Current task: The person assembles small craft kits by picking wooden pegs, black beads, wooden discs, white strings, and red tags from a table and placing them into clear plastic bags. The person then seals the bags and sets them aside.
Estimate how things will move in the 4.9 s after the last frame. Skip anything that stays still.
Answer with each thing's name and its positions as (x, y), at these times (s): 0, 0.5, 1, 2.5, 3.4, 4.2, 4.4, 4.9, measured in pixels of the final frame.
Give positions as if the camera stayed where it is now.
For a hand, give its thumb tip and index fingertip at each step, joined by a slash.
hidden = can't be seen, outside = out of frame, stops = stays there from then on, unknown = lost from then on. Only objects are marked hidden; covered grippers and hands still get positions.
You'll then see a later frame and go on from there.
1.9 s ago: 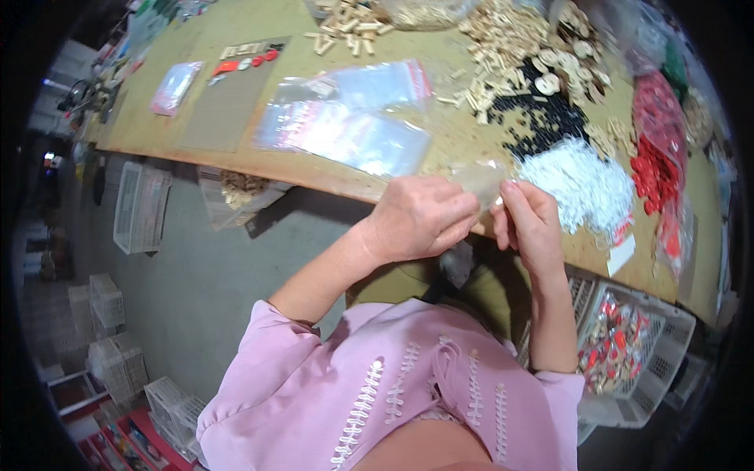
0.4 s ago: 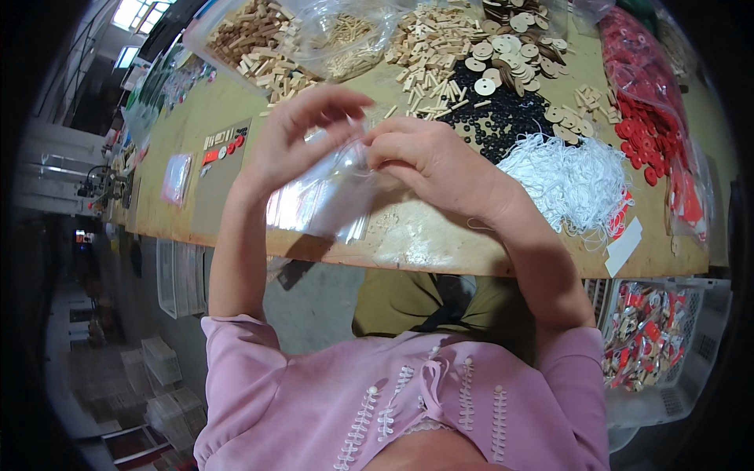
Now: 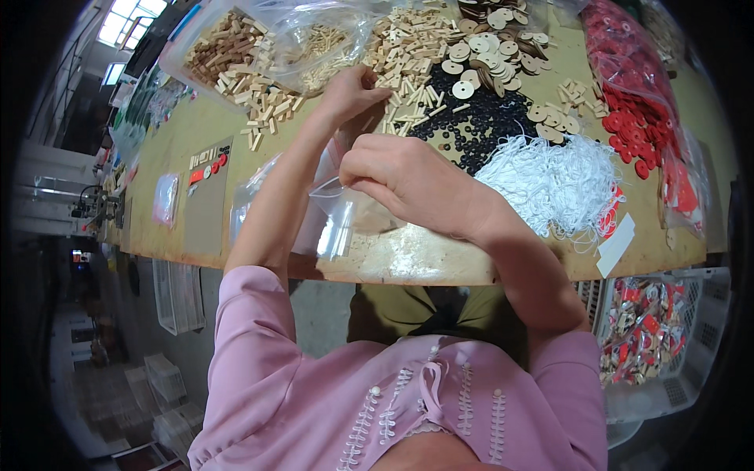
small clear zip bag: (353, 210) (365, 166) (364, 166) (382, 189) (352, 274) (458, 321) (454, 318) (452, 306)
bunch of short wooden blocks: hidden (337, 105) (373, 182) (388, 211) hidden hidden hidden hidden
left hand: (391, 93)/(372, 85) (337, 120)/(339, 97) (336, 134)/(349, 101) (379, 101)/(369, 102) (405, 130)/(414, 123) (473, 131)/(478, 116) (462, 96)/(467, 98) (422, 102)/(470, 107)
right hand: (355, 187)/(351, 179) (375, 151)/(369, 144) (378, 157)/(373, 151) (386, 162)/(380, 155) (357, 257)/(346, 245) (486, 328)/(480, 322) (483, 324)/(478, 319) (480, 312)/(476, 306)

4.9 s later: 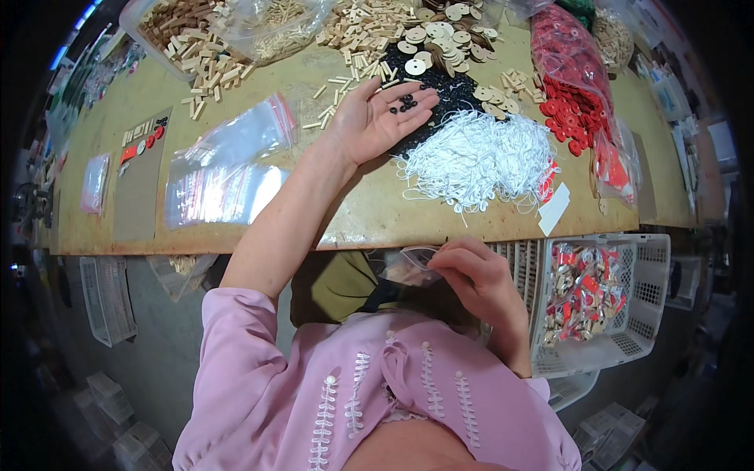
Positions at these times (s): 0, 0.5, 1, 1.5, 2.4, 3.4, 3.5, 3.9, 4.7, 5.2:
small clear zip bag: (410, 266) (409, 266) (439, 229) (421, 177) (467, 191) (518, 210) (519, 210) (534, 194) (517, 201) (527, 192)
handful of black beads: (404, 104) (408, 105) (393, 105) (416, 127) (452, 205) hidden hidden hidden hidden hidden
flat wooden pieces: hidden hidden hidden hidden hidden (511, 79) (509, 81) (548, 161) (519, 200) hidden
left hand: (376, 76)/(421, 84) (401, 95)/(424, 85) (380, 82)/(403, 85) (382, 70)/(441, 93) (416, 69)/(410, 56) (508, 83)/(498, 74) (512, 87)/(499, 76) (544, 172)/(550, 159) (491, 79)/(495, 73) (536, 151)/(541, 147)
right hand: (438, 270)/(435, 264) (438, 269)/(432, 262) (460, 241)/(460, 236) (432, 183)/(429, 174) (489, 211)/(487, 201) (527, 235)/(535, 230) (528, 235)/(535, 229) (544, 219)/(545, 209) (528, 222)/(530, 218) (538, 212)/(539, 206)

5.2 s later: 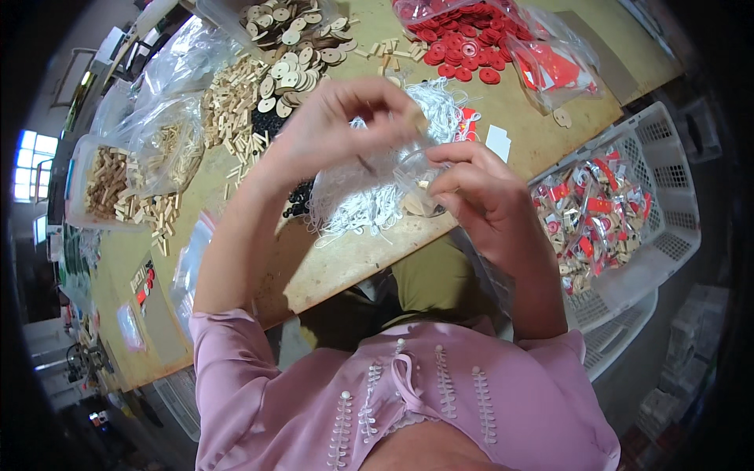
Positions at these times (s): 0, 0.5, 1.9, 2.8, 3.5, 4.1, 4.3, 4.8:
small clear zip bag: (418, 185) (412, 192) (415, 197) (416, 186) (354, 232) (328, 220) (328, 216) (337, 225)
flat wooden stick: hidden hidden hidden (383, 66) (357, 131) (328, 211) (329, 205) hidden
red plastic discs: hidden hidden hidden hidden hidden (496, 63) (499, 68) (342, 185)
left hand: (405, 133)/(410, 123) (311, 55)/(330, 53) (382, 69)/(369, 65) (377, 82)/(375, 74) (329, 217)/(326, 207) (319, 230)/(313, 230) (321, 225)/(314, 224) (331, 222)/(324, 215)
right hand: (447, 196)/(439, 192) (439, 199)/(433, 193) (441, 210)/(439, 203) (441, 197)/(439, 189) (380, 223)/(365, 215) (487, 76)/(504, 71) (486, 74)/(495, 66) (351, 186)/(336, 167)

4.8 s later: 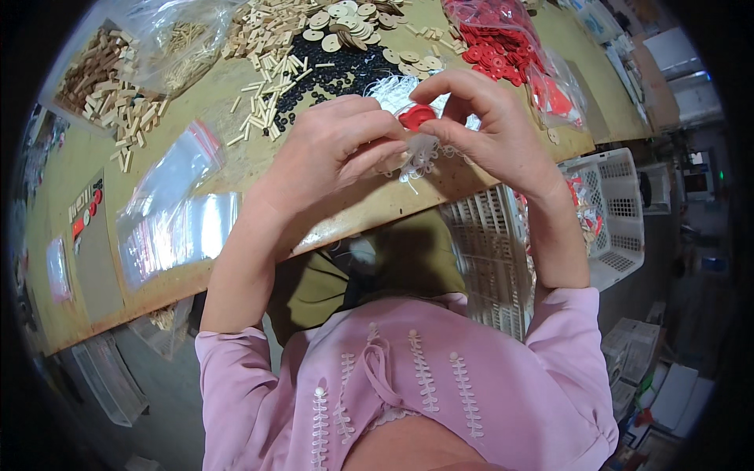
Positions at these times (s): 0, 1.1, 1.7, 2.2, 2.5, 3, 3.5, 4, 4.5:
small clear zip bag: (403, 151) (395, 140) (404, 156) (401, 157) (394, 160) (396, 160) (464, 188) (423, 228) (369, 247)
red plastic discs: (417, 117) (400, 138) (403, 161) (404, 156) (396, 163) (390, 156) (458, 191) hidden hidden
red tag with yellow stars: (463, 124) (500, 164) (451, 93) (441, 111) (414, 143) (407, 152) (474, 194) (425, 231) (368, 248)
knotted white string: hidden hidden hidden hidden hidden hidden hidden (323, 206) (366, 219)
left hand: (397, 147)/(391, 138) (390, 137)/(386, 132) (409, 154)/(406, 143) (404, 144)/(399, 135) (402, 139)/(399, 130) (400, 136)/(393, 127) (398, 209)/(399, 193) (316, 226)/(301, 210) (354, 229)/(349, 220)
right hand: (430, 119)/(423, 98) (510, 166)/(513, 164) (500, 68)/(489, 57) (473, 80)/(461, 72) (437, 114)/(425, 114) (422, 147)/(421, 144) (497, 184)/(492, 174) (456, 242)/(447, 237) (389, 254)/(380, 249)

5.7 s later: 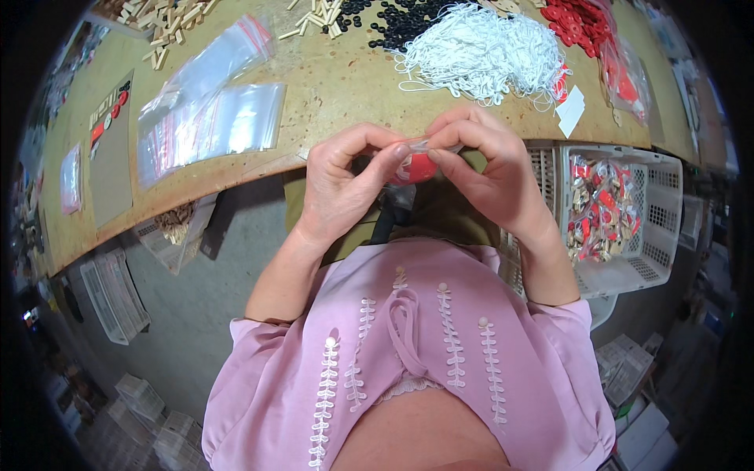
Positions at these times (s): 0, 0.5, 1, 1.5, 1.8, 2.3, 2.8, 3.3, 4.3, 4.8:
small clear zip bag: (413, 164) (414, 161) (429, 171) (465, 154) (474, 156) (544, 178) (587, 175) hidden hidden hidden
red plastic discs: hidden hidden hidden (447, 162) (457, 147) hidden hidden hidden hidden hidden
red tag with yellow stars: (417, 167) (420, 163) (428, 172) (478, 160) (486, 153) (549, 189) (588, 172) hidden hidden hidden
knotted white string: (403, 168) (396, 165) (410, 177) (454, 146) (463, 134) hidden hidden hidden hidden hidden
left hand: (404, 150)/(405, 148) (386, 138)/(391, 136) (396, 160)/(388, 157) (461, 185)/(460, 137) (463, 180)/(468, 154) (424, 194)/(427, 188) (414, 199)/(414, 197) (404, 194)/(402, 189) (241, 128)/(210, 124) (222, 135)/(170, 135)
right hand: (439, 154)/(435, 146) (451, 134)/(442, 127) (453, 144)/(445, 144) (518, 128)/(506, 120) (479, 167)/(462, 143) (552, 193)/(554, 173) (590, 177)/(597, 167) (555, 131)/(572, 115) (414, 130)/(404, 116) (330, 167)/(297, 132)

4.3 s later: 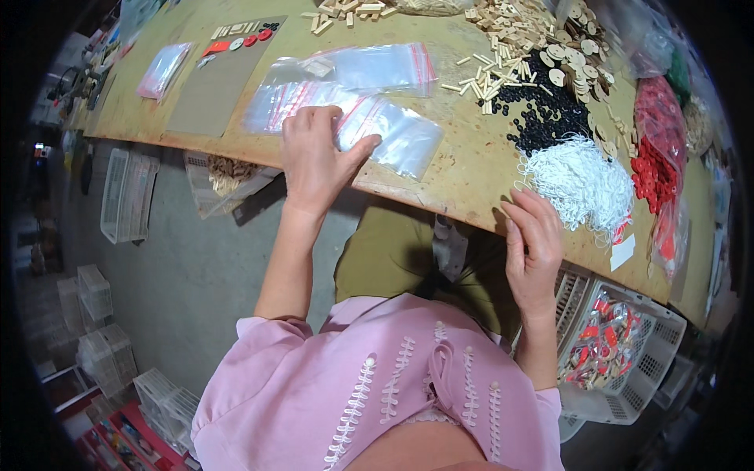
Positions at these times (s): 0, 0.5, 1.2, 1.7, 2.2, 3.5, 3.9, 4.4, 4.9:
stack of clear zip bags: (300, 108) (313, 110) (292, 99) (316, 87) (304, 72) (350, 93) (351, 93) (358, 86) (358, 86)
stack of clear zip bags: (398, 137) (398, 137) (365, 125) (374, 127) (367, 132) (355, 153) (364, 147) (371, 121) (416, 133)
left hand: (369, 138)/(343, 117) (347, 133)/(302, 101) (317, 119)/(280, 117) (327, 103)/(308, 92) (311, 102)/(301, 92) (311, 114)/(331, 97) (304, 110)/(317, 96) (363, 95)/(365, 82) (408, 114)/(394, 117)
right hand: (508, 221)/(507, 207) (431, 216)/(426, 175) (353, 202)/(348, 158) (353, 199)/(343, 157) (379, 167)/(381, 139) (363, 185)/(366, 140) (381, 160)/(377, 150) (420, 174)/(415, 144) (487, 165)/(479, 150)

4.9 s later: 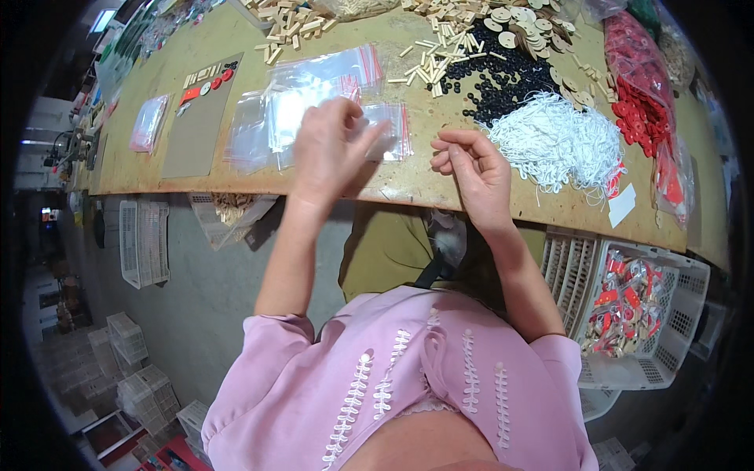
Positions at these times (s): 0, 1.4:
left hand: (364, 116)/(353, 122) (408, 177)/(410, 166)
right hand: (450, 146)/(438, 133) (428, 182)/(428, 198)

